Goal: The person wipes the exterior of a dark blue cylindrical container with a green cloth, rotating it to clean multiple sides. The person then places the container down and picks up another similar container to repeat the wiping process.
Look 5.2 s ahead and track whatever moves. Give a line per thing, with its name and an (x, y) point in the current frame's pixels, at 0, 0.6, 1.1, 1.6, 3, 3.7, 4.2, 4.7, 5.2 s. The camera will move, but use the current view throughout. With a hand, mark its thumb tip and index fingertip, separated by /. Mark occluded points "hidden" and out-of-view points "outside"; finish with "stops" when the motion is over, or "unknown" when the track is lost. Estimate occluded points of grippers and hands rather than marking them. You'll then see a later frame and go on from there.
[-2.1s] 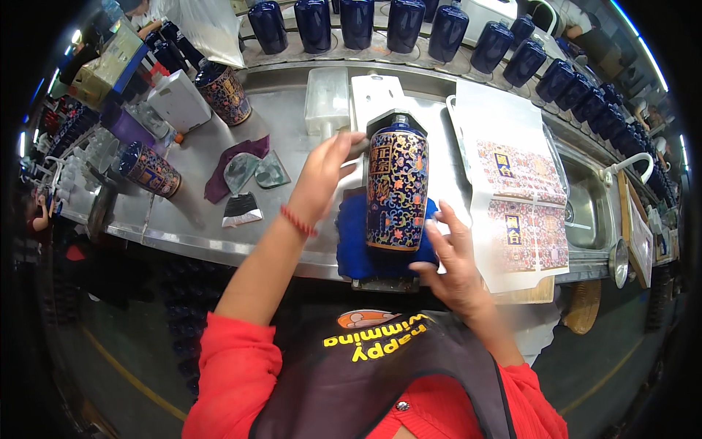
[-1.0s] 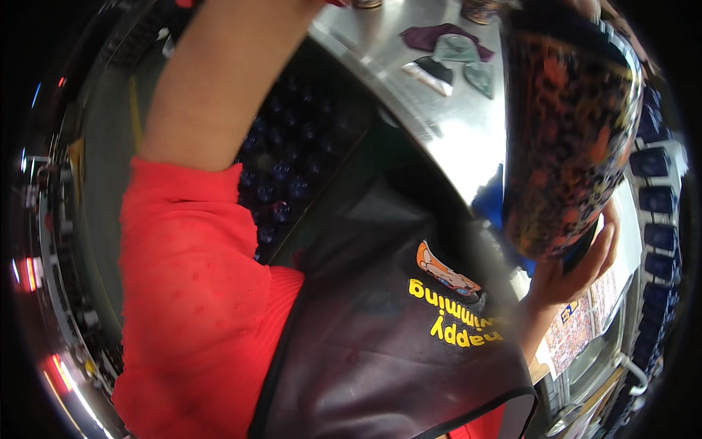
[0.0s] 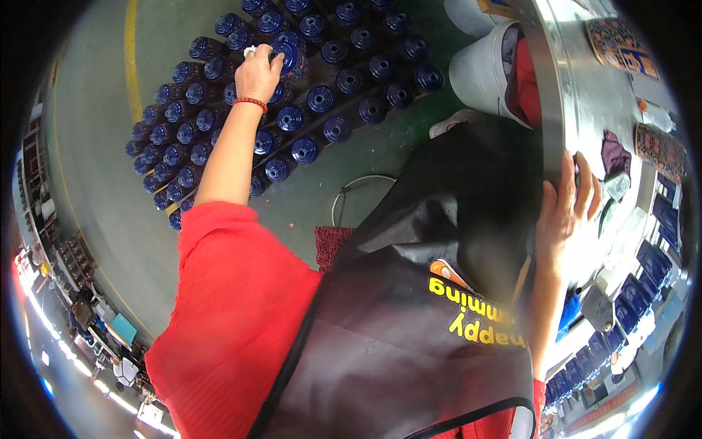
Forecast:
dark blue patterned bottle: (288, 57) (303, 73) stops
dark blue patterned bottle: (286, 43) (286, 43) (289, 44) (274, 32) (520, 294) (502, 274) (511, 295) (455, 291) (463, 290)
green wiping cloth: hidden hidden hidden hidden (488, 245) (468, 263) (472, 275) (489, 293) (459, 310)
small white rag: (250, 50) (279, 73) (264, 44) (233, 33) (310, 157) (342, 98) (369, 55) (467, 176) (487, 207)
left hand: (282, 55)/(270, 49) (304, 75)/(291, 72) (289, 45)/(275, 41) (264, 37)/(253, 32) (359, 220)/(357, 161) (421, 121)/(392, 106) (422, 122)/(425, 91) (453, 160)/(451, 163) (483, 190)/(475, 193)
right hand: (557, 185)/(566, 152) (560, 199)/(570, 172) (560, 212)/(569, 179) (552, 207)/(564, 175) (479, 261)/(489, 217) (473, 273)/(465, 218) (484, 288)/(469, 233) (487, 309)/(485, 286) (463, 318)/(465, 309)

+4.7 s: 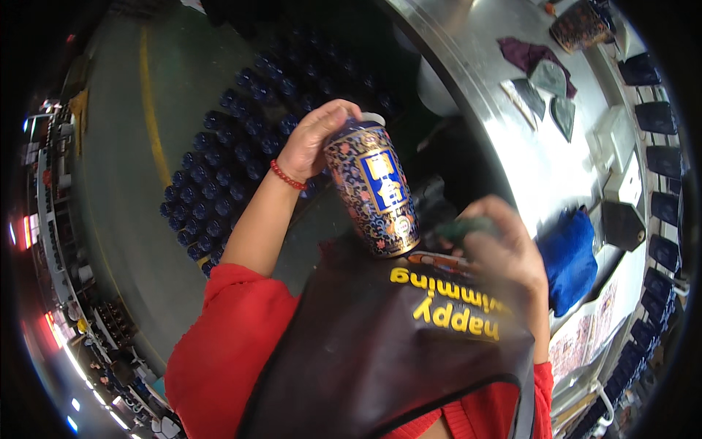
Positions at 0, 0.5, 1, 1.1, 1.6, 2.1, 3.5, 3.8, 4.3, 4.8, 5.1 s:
dark blue patterned bottle: (371, 187) (398, 202) (398, 201) (399, 203) (398, 204) (399, 203) (387, 200) (380, 203) (358, 187) (241, 90) (254, 94)
green wiping cloth: (465, 230) (416, 234) (420, 234) (420, 246) (415, 247) (418, 259) (442, 207) (449, 239) (434, 234) (435, 103) hidden
small white rag: (372, 119) (417, 145) (420, 147) (421, 151) (422, 152) (421, 151) (400, 145) (346, 123) (254, 96) (184, 85) (223, 92)
left hand: (345, 107)/(360, 117) (397, 128)/(405, 141) (398, 130)/(409, 144) (399, 131)/(410, 145) (398, 134)/(408, 147) (399, 133)/(407, 146) (374, 130)/(386, 141) (358, 136)/(370, 143) (311, 138)/(319, 136) (225, 87)/(215, 82) (249, 88)/(239, 87)
right hand: (459, 238)/(444, 213) (415, 234)/(410, 220) (439, 251)/(430, 234) (438, 260)/(429, 245) (434, 266)/(425, 251) (432, 265)/(426, 251) (441, 199)/(440, 200) (452, 224)/(438, 224) (441, 217)/(423, 213) (438, 95)/(425, 70) (477, 86)/(446, 52)

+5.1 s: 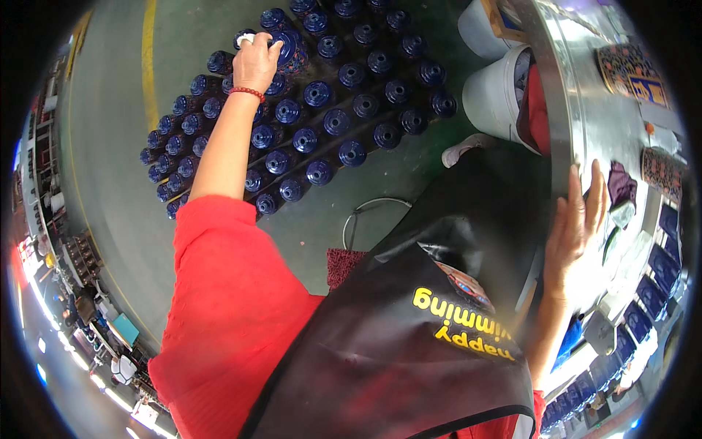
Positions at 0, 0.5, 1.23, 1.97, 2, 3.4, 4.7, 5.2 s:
dark blue patterned bottle: (287, 52) (300, 67) (294, 70) hidden hidden hidden hidden hidden
dark blue patterned bottle: (329, 47) (329, 47) (321, 58) (364, 71) (373, 82) (405, 155) (411, 226) (407, 225)
green wiping cloth: hidden hidden hidden (494, 191) (495, 197) (484, 292) (475, 307) (459, 303)
small white rag: (245, 40) (275, 61) (311, 42) hidden hidden hidden hidden hidden
left hand: (282, 42)/(268, 37) (300, 62)/(288, 61) (333, 50)/(323, 44) (283, 32)/(287, 13) (291, 45)/(299, 22) (438, 181)/(424, 153) (493, 233)/(482, 231) (491, 229)/(479, 227)
right hand: (576, 205)/(578, 165) (573, 210)/(575, 167) (564, 213)/(569, 172) (478, 205)/(487, 154) (480, 212)/(487, 160) (480, 300)/(482, 255) (468, 313)/(480, 314) (465, 317)/(469, 315)

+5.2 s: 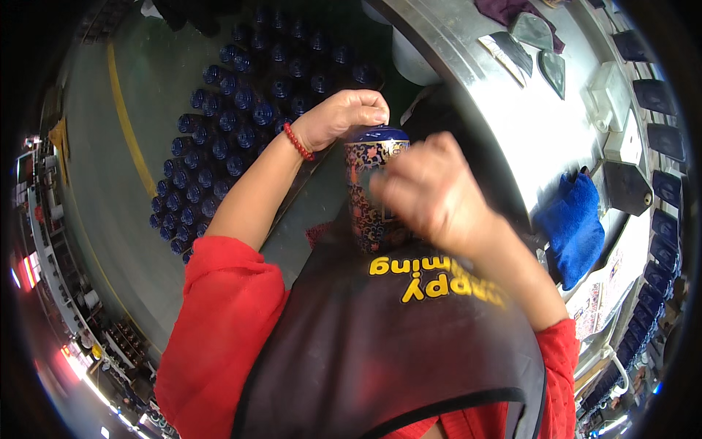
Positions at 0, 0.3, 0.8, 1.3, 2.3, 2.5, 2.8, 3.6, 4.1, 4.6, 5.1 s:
dark blue patterned bottle: (375, 187) (372, 189) (357, 185) (343, 191) (348, 180) (345, 150) (346, 95) (323, 92) (346, 122) (354, 179) (370, 187)
green wiping cloth: (373, 184) (424, 148) (441, 198) (439, 227) (411, 219) (420, 204) (438, 176) (425, 178) (437, 212) (431, 252) (424, 232)
left hand: (386, 115)/(384, 124) (374, 116)/(373, 123) (340, 114)/(346, 121) (304, 132)/(314, 135) (300, 125)/(303, 134) (283, 101)/(289, 108) (263, 42)/(276, 45) (251, 24)/(263, 35) (275, 41)/(291, 45) (310, 102)/(320, 106) (345, 117)/(350, 126)
right hand: (396, 202)/(392, 193) (417, 173)/(419, 160) (437, 183)/(431, 175) (440, 230)/(419, 210) (422, 238)/(395, 216) (420, 217)/(394, 194) (438, 173)/(407, 139) (431, 162)/(391, 138) (444, 201)/(404, 177) (430, 259)/(407, 250) (453, 245)/(442, 225)

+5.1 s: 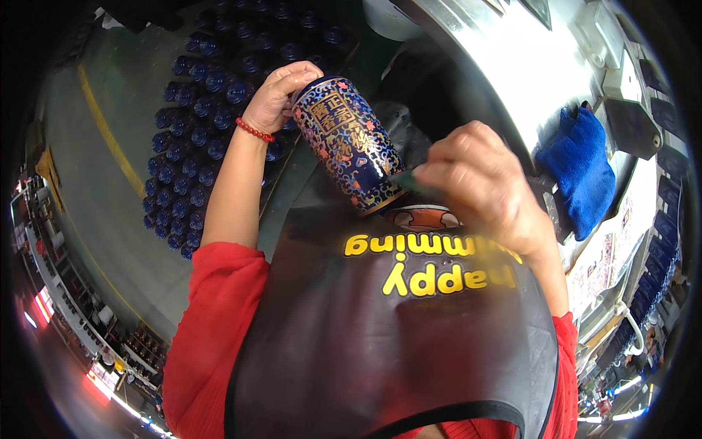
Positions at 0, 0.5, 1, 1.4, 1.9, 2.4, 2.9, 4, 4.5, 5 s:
dark blue patterned bottle: (348, 144) (357, 145) (359, 145) (363, 143) (377, 140) (369, 140) (356, 145) (292, 81) (193, 21) (225, 56)
green wiping cloth: (408, 181) (397, 213) (400, 214) (404, 214) (411, 228) (427, 220) (457, 191) (383, 98) hidden hidden
left hand: (310, 73)/(317, 83) (326, 73)/(330, 84) (329, 74)/(333, 85) (332, 68)/(337, 81) (353, 64)/(353, 78) (343, 64)/(346, 77) (321, 72)/(329, 82) (216, 23)/(233, 26) (184, 16)/(174, 18) (223, 51)/(214, 56)
right hand: (444, 193)/(428, 170) (429, 242)/(420, 222) (431, 243)/(418, 223) (435, 240)/(422, 223) (436, 246)/(422, 232) (442, 238)/(432, 222) (458, 202)/(454, 181) (376, 126)/(347, 50) outside (436, 5)/outside

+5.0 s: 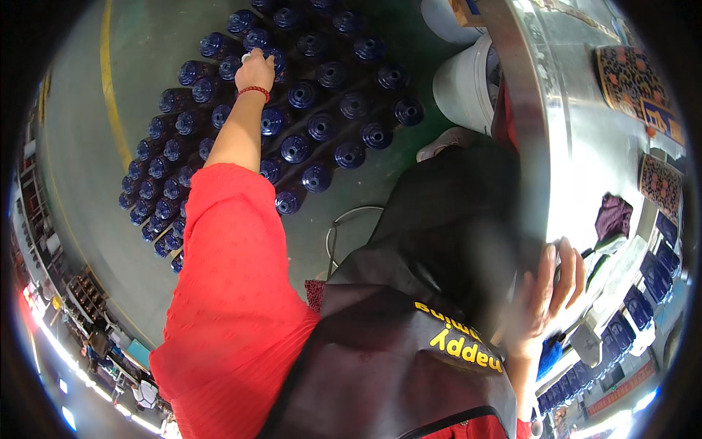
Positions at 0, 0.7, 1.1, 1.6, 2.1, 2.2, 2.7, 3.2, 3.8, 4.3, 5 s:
dark blue patterned bottle: (302, 95) (304, 94) (299, 96) (301, 286) outside outside outside outside outside outside outside
green wiping cloth: hidden hidden hidden hidden (450, 344) (452, 349) (457, 356) (461, 356) (440, 367) (439, 371) (440, 373)
small white rag: (247, 57) (285, 90) (277, 89) (161, 215) hidden hidden hidden hidden hidden hidden hidden
left hand: (272, 56)/(258, 55) (309, 99)/(297, 91) (299, 94)/(289, 89) (226, 222)/(211, 207) (278, 382)/(273, 356) (293, 392)/(290, 364) (330, 399)/(333, 361) (331, 411)/(332, 372) outside/(406, 414) (419, 392)/(407, 348) (441, 405)/(443, 363)
right hand: (539, 273)/(547, 245) (538, 277)/(551, 249) (530, 271)/(539, 242) (453, 292)/(465, 268) (439, 353)/(439, 323) (444, 357)/(446, 331) (452, 359)/(461, 338) (451, 358)/(467, 344) (440, 366)/(431, 342) (441, 370)/(425, 348) (443, 373)/(425, 350)

